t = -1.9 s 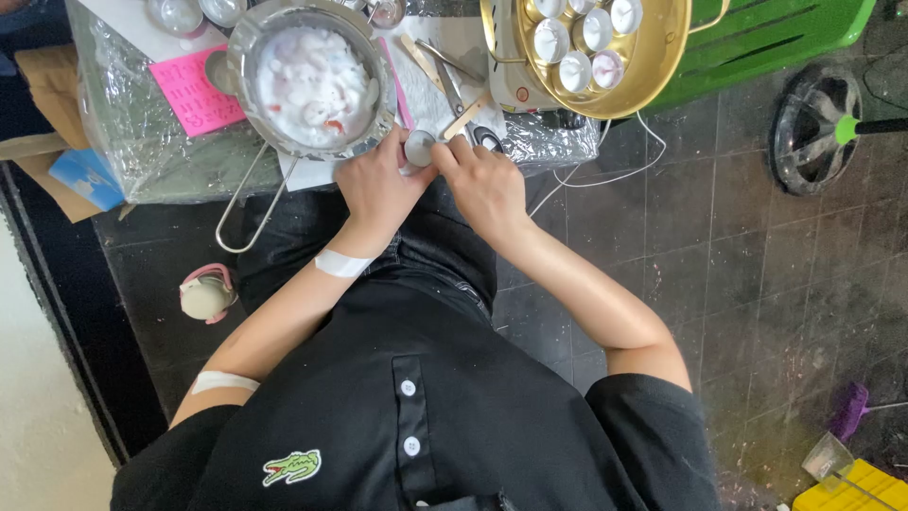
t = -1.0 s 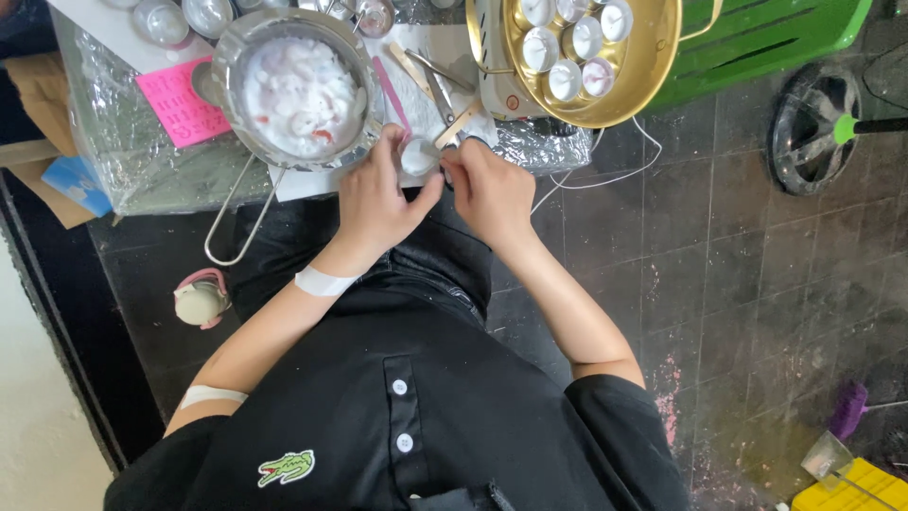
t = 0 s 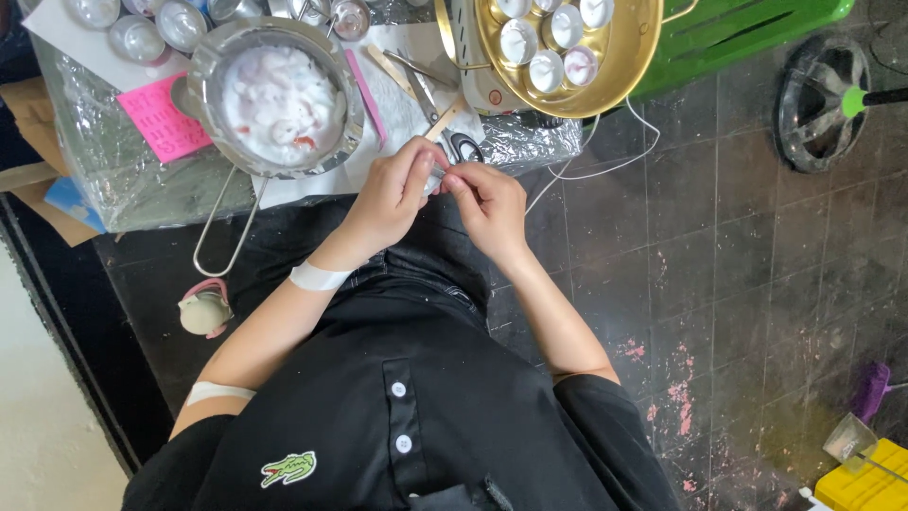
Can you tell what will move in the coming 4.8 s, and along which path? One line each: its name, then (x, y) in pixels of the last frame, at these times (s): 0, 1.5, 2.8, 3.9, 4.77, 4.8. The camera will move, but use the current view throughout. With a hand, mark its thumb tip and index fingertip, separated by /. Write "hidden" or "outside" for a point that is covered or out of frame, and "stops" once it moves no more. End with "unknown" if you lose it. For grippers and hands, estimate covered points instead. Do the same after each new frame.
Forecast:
white tealight candle: (431, 175) (412, 165) (290, 99) (249, 68) (302, 102) (302, 102)
left hand: (430, 153)/(440, 166) (399, 149)/(410, 141) (228, 26)/(323, 85) (246, 63)/(275, 53) (296, 110)/(302, 70) (298, 114)/(303, 71)
right hand: (450, 176)/(446, 174) (437, 166)/(440, 175) (296, 104)/(312, 114) (341, 85)/(334, 84) (331, 105)/(331, 82) (333, 103)/(331, 83)

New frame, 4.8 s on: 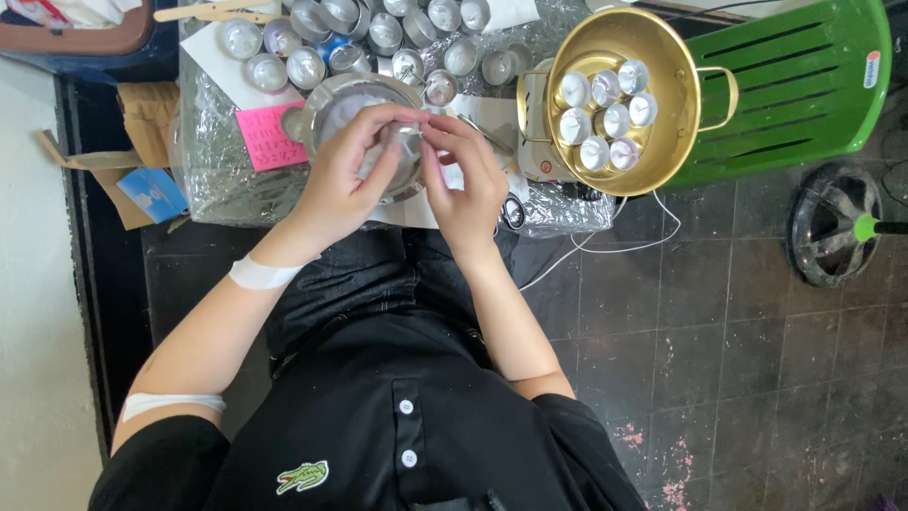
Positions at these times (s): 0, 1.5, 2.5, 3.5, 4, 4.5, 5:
white tealight candle: (403, 139) (406, 134) (374, 113) (378, 110) (377, 95) (387, 115) (388, 128)
left hand: (398, 148)/(413, 116) (407, 150)/(401, 120) (364, 135)/(359, 102) (370, 121)/(368, 85) (369, 111)/(365, 78) (380, 134)/(367, 120) (380, 148)/(370, 129)
right hand: (424, 143)/(429, 127) (427, 133)/(416, 120) (400, 112)/(397, 92) (421, 103)/(413, 98) (398, 121)/(403, 96) (417, 117)/(412, 105) (422, 122)/(416, 111)

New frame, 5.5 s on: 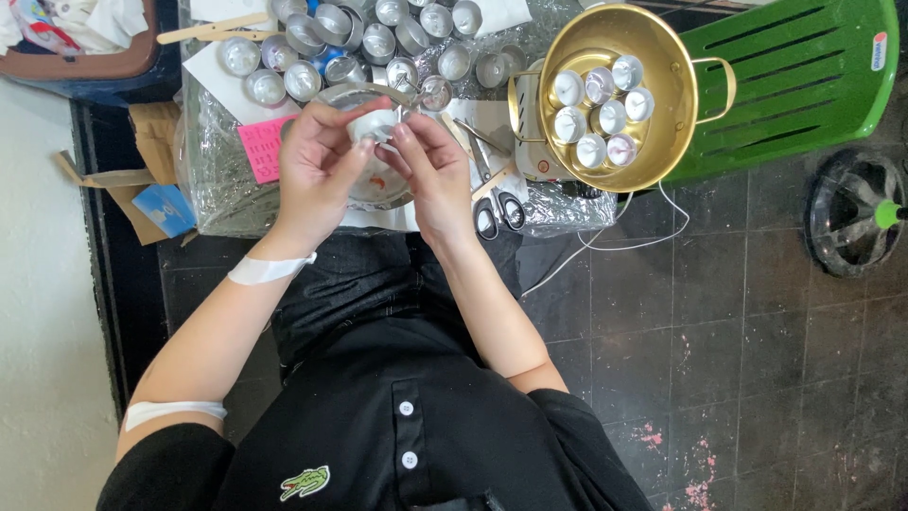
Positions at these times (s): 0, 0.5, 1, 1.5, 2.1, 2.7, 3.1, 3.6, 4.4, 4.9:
white tealight candle: (375, 128) (374, 134) (366, 127) (370, 117) (375, 130) (380, 141) (371, 137) (363, 133) (360, 143) (348, 135)
torn aluminium strip: hidden hidden hidden hidden (407, 72) (407, 112) (423, 86) (397, 86) (410, 97) (392, 84)
left hand: (367, 141)/(354, 126) (368, 147)/(362, 118) (356, 138)/(367, 124) (375, 137)/(362, 104) (371, 140)/(369, 115) (380, 156)/(382, 134) (368, 147)/(369, 127) (373, 158)/(355, 123) (353, 157)/(341, 138) (344, 152)/(327, 134)
right hand: (405, 134)/(397, 116) (405, 137)/(402, 127) (409, 133)/(395, 132) (398, 134)/(399, 118) (406, 134)/(401, 121) (410, 134)/(408, 124) (412, 119)/(400, 117) (392, 137)/(392, 128) (414, 112)/(402, 115) (404, 123)/(389, 118)

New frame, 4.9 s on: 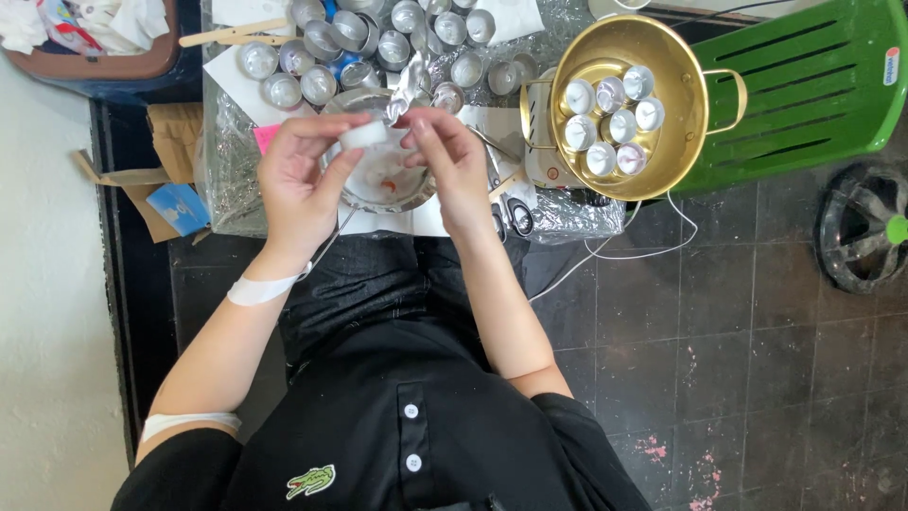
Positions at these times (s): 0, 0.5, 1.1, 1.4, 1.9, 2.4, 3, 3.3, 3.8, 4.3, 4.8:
white tealight candle: (365, 135) (354, 142) (359, 135) (358, 130) (367, 134) (330, 139) (357, 141) (377, 142) (172, 139) (33, 133) (221, 100)
torn aluminium strip: (409, 85) (391, 72) (394, 79) (382, 86) (414, 80) (397, 74) outside (361, 5) (116, 5) outside hidden
crumpled aluminium tealight base: hidden hidden hidden hidden (381, 129) (340, 137) (367, 133) (387, 139) (183, 133) (38, 124) (239, 94)
left hand: (360, 152)/(344, 133) (347, 155)/(336, 136) (332, 136)/(350, 119) (367, 151)/(353, 105) (366, 146)/(366, 104) (333, 152)/(325, 113) (330, 136)/(342, 104) (378, 149)/(388, 123) (141, 142)/(138, 98) outside (227, 118)/(193, 67)
right hand: (419, 125)/(405, 119) (399, 113)/(393, 109) (401, 115)/(395, 112) (391, 126)/(391, 122) (417, 114)/(410, 109) (402, 110)/(401, 105) (313, 3)/outside (393, 51)/(403, 38) (191, 28)/(203, 25) outside (258, 123)/(251, 98)

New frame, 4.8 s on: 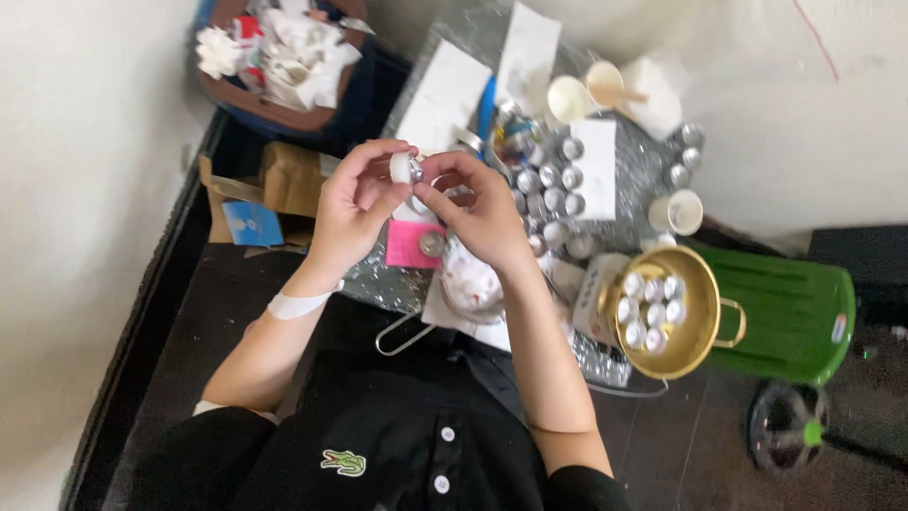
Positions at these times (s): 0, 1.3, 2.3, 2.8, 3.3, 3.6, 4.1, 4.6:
white tealight candle: (403, 168) (515, 247) (506, 241) (514, 233) (524, 249) (527, 251) (523, 254) (520, 251)
crumpled aluminium tealight base: (417, 169) (525, 254) (515, 249) (524, 240) (532, 256) stops
left hand: (402, 181)/(396, 140) (526, 276)/(537, 226) (519, 251)/(526, 242) (523, 247)/(536, 232) (532, 272)/(551, 244) (532, 272)/(552, 246) (522, 269)/(547, 247) (519, 263)/(541, 245)
right hand: (419, 192)/(421, 172) (519, 257)/(519, 252) (513, 256)/(506, 254) (521, 249)/(521, 247) (526, 260)/(530, 257) (532, 263)/(534, 262) (532, 267)/(530, 266) (536, 260)/(531, 259)

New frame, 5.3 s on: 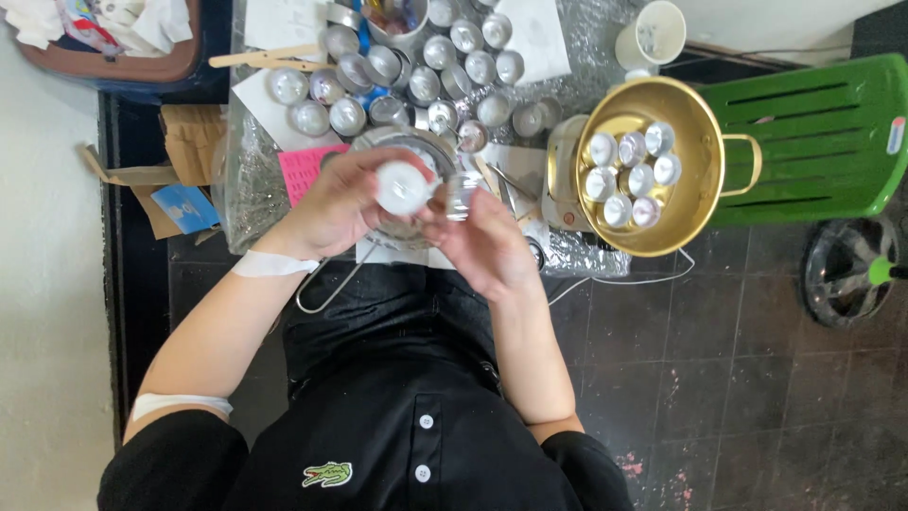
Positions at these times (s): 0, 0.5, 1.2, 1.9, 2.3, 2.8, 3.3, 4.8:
white tealight candle: (402, 187) (392, 187) (329, 185) (394, 188) (425, 208) (448, 229) (451, 227) (411, 211)
crumpled aluminium tealight base: (460, 196) (463, 140) outside hidden hidden hidden hidden hidden
left hand: (380, 193)/(423, 173) (405, 209)/(407, 175) (303, 166)/(345, 171) (371, 163)/(428, 165) (407, 202)/(449, 194) (427, 228)/(471, 199) (441, 232)/(468, 209) (393, 184)/(433, 202)
right hand: (480, 203)/(447, 193) (470, 153)/(478, 121) outside (407, 202)/(404, 178) (433, 221)/(435, 218) (458, 244)/(475, 230) (452, 240)/(467, 233) (481, 261)/(504, 230)

